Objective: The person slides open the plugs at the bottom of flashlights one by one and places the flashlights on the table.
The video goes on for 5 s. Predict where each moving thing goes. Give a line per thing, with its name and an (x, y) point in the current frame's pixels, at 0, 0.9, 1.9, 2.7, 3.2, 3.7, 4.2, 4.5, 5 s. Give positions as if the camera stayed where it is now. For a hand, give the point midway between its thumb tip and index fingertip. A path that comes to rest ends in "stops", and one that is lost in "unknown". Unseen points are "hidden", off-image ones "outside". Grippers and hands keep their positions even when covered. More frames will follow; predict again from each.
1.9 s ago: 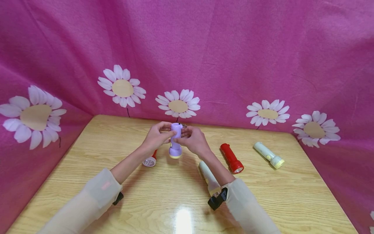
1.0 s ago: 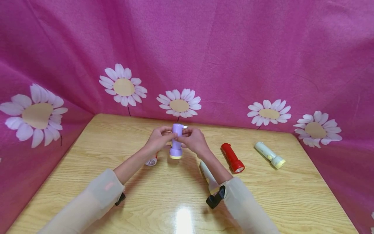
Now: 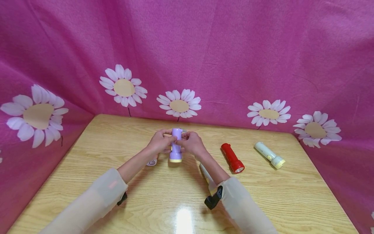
purple flashlight with yellow rim: (176, 145) (176, 148) (175, 150) stops
left hand: (178, 135) (179, 138) (178, 139) (177, 140) (177, 141) stops
right hand: (180, 139) (180, 143) (178, 145) (178, 149) stops

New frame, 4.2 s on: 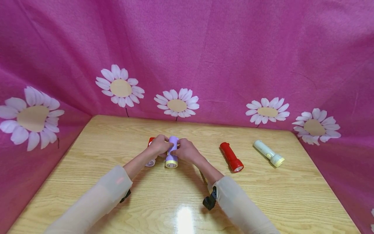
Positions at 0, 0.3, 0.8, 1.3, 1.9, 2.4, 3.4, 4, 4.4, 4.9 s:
right hand: (176, 150) (176, 150) (176, 149) (176, 149) (176, 148) (176, 148) (183, 143) (191, 143) (196, 144) (204, 147)

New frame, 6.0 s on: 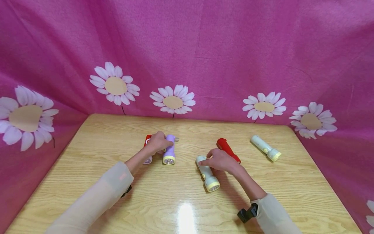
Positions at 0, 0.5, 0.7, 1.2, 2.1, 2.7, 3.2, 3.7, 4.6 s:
pale green flashlight with yellow rim: (207, 174) (207, 174) (207, 174) (207, 174) (207, 170) (206, 165) (204, 161) (202, 157) (199, 152)
left hand: (173, 143) (173, 143) (173, 144) (173, 144) (173, 142) (171, 135) (173, 131) (178, 130) (187, 133)
right hand: (206, 159) (206, 165) (206, 166) (207, 167) (206, 163) (204, 159) (203, 155) (202, 150) (199, 145)

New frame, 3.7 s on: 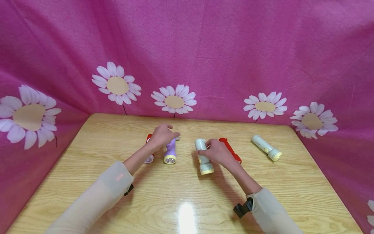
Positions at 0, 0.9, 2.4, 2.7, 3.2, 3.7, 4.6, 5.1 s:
pale green flashlight with yellow rim: (203, 157) (200, 152) (196, 148) (196, 148) (195, 145) (194, 143) (194, 140) (194, 140)
left hand: (179, 130) (188, 132) (196, 135) (196, 134) (197, 133) (197, 132) (198, 131) (197, 128)
right hand: (203, 150) (200, 144) (196, 140) (196, 140) (196, 139) stops

